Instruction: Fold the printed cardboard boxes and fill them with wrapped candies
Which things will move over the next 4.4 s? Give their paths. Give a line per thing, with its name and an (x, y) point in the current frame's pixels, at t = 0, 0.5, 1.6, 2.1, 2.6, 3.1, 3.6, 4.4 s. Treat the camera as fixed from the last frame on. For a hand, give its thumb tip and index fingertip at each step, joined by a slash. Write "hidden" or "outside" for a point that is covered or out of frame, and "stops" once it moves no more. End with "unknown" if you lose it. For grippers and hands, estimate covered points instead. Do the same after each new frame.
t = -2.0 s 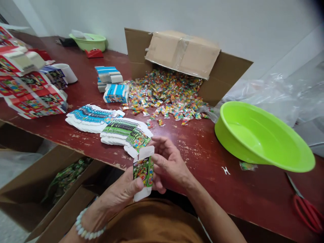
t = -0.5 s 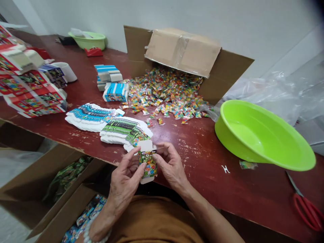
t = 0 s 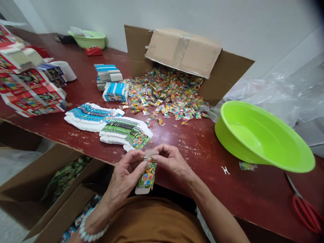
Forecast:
green printed candy box: (146, 175) (145, 172) (125, 199) (126, 181) (129, 177) (129, 180) (130, 179) (37, 164)
orange wrapped candy: (161, 122) (161, 122) (160, 121) (131, 168) hidden hidden hidden hidden
left hand: (149, 162)/(144, 156) (143, 153)/(154, 157) (125, 199)/(127, 186) (134, 182)/(136, 172) (133, 173)/(140, 162) (134, 162)/(137, 159) (126, 155)/(144, 155) (85, 147)/(80, 136)
right hand: (151, 157)/(152, 153) (148, 153)/(149, 155) (160, 124)/(162, 123) (140, 163)/(136, 165) (140, 164)/(134, 162) (136, 166)/(138, 166) (131, 166)/(135, 167) (142, 141)/(150, 130)

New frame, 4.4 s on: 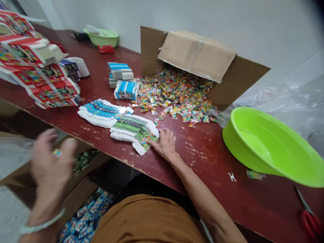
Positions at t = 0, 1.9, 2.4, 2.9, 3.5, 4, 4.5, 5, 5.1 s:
green printed candy box: (146, 140) (157, 174) (161, 156) (163, 166) (153, 173) (157, 170) (161, 172) (157, 171) (156, 167)
left hand: (100, 141)/(95, 131) (168, 183)/(163, 185) (165, 161)/(157, 150) (159, 158)/(157, 154) (156, 151)/(162, 156) (157, 151)/(163, 147) (163, 150)/(167, 148) (163, 153)/(162, 149) (162, 156)/(158, 149)
right hand: (150, 140)/(158, 130) (160, 176)/(160, 163) (165, 151)/(166, 157) (166, 152)/(165, 154) (161, 158)/(160, 159) (163, 156)/(165, 157) (167, 157)/(170, 161) (163, 156)/(163, 161) (162, 139)/(158, 141)

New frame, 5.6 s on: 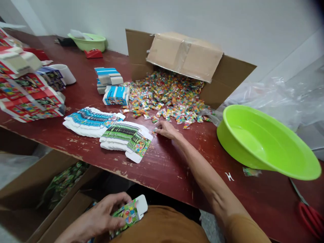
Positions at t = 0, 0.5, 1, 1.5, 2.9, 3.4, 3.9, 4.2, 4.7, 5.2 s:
green printed candy box: (127, 216) (134, 183) (146, 179) (147, 178) (83, 172) hidden hidden hidden hidden hidden
green printed candy box: (139, 145) (139, 145) (139, 145) (139, 145) (139, 145) (139, 145) (139, 145) (140, 146) (147, 165) (151, 182)
red wrapped candy: (156, 131) (164, 136) (156, 159) hidden hidden hidden hidden hidden hidden hidden
left hand: (127, 219)/(129, 207) (141, 183)/(143, 173) (154, 182)/(155, 165) (148, 163)/(155, 165) (95, 158)/(100, 148) (132, 158)/(124, 143) (135, 160)/(132, 147) (135, 160)/(132, 147) (144, 168)/(147, 155) (154, 199)/(164, 188)
right hand: (155, 131)/(155, 130) (166, 132)/(168, 133) (161, 153)/(162, 153) (159, 156)/(158, 152) (145, 144)/(150, 135) (145, 143)/(151, 139) (145, 142)/(151, 136) (145, 143)/(150, 134) (156, 145)/(157, 145) (156, 158)/(153, 148)

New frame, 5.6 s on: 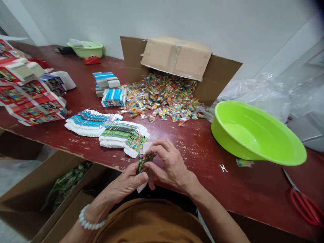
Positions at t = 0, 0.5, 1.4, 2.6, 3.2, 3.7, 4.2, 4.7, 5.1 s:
green printed candy box: (145, 164) (149, 174) (146, 158) (148, 170) (147, 171) (152, 181) (144, 168) (145, 167) (150, 174)
colorful wrapped candy: (181, 124) (181, 124) (181, 124) (181, 124) (181, 124) (181, 124) (182, 125) (157, 157) (153, 160)
left hand: (150, 174)/(156, 176) (158, 185)/(156, 190) (151, 161)/(134, 145) (145, 150)/(156, 160) (148, 151)/(156, 150) (153, 166)/(151, 156) (150, 161)/(144, 153) (146, 168)/(138, 159) (156, 173)/(156, 162)
right hand: (148, 163)/(147, 155) (154, 175)/(151, 163) (153, 153)/(152, 143) (150, 154)/(152, 156) (150, 158)/(151, 162) (149, 161)/(147, 164) (181, 126)/(178, 125) (157, 153)/(159, 150) (156, 157)/(153, 158)

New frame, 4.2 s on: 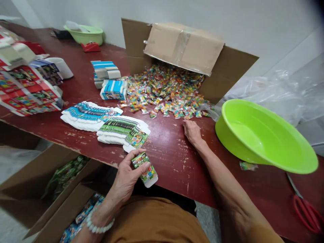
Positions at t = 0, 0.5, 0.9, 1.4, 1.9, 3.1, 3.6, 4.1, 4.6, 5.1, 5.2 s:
green printed candy box: (144, 168) (145, 167) (150, 175) (147, 169) (145, 174) (62, 154) hidden hidden hidden hidden hidden
green printed candy box: (137, 138) (137, 138) (137, 138) (137, 138) (137, 138) (137, 138) (137, 139) (137, 173) (142, 171) (144, 175) (144, 175)
colorful wrapped candy: (185, 123) (159, 158) (154, 162) hidden hidden hidden hidden hidden hidden hidden hidden
left hand: (151, 162)/(144, 151) (146, 169)/(138, 158) (157, 175)/(157, 162) (154, 171)/(153, 157) (149, 157)/(153, 159) (67, 148)/(55, 139) (136, 150)/(129, 135) (142, 177)/(157, 166) (142, 174)/(155, 169) (150, 175)/(160, 178) (150, 175)/(160, 179)
right hand: (184, 124)/(181, 122) (158, 153)/(161, 150) (157, 157)/(154, 158) (159, 156)/(155, 157) (149, 162)/(148, 161) (146, 139)/(149, 129) (145, 135)/(151, 131) (148, 145)/(148, 147) (149, 151)/(151, 142) (149, 165)/(151, 168) (150, 166)/(152, 170)

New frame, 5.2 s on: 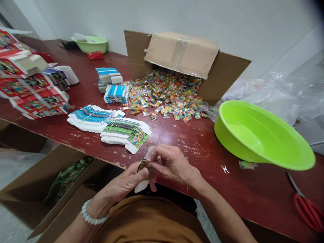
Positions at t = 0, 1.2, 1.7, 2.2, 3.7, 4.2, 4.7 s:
handful of wrapped candies: hidden hidden (182, 115) (182, 115) (182, 115) (182, 113) (171, 130)
left hand: (150, 170)/(160, 175) (150, 159)/(146, 149) (146, 152)/(144, 147) (140, 148)/(154, 159) (147, 148)/(151, 145) unknown
right hand: (151, 162)/(152, 166) (154, 152)/(153, 150) (151, 152)/(151, 153) (149, 151)/(148, 152) (151, 154)/(146, 154) (182, 111)/(187, 107) (178, 123)/(178, 117)

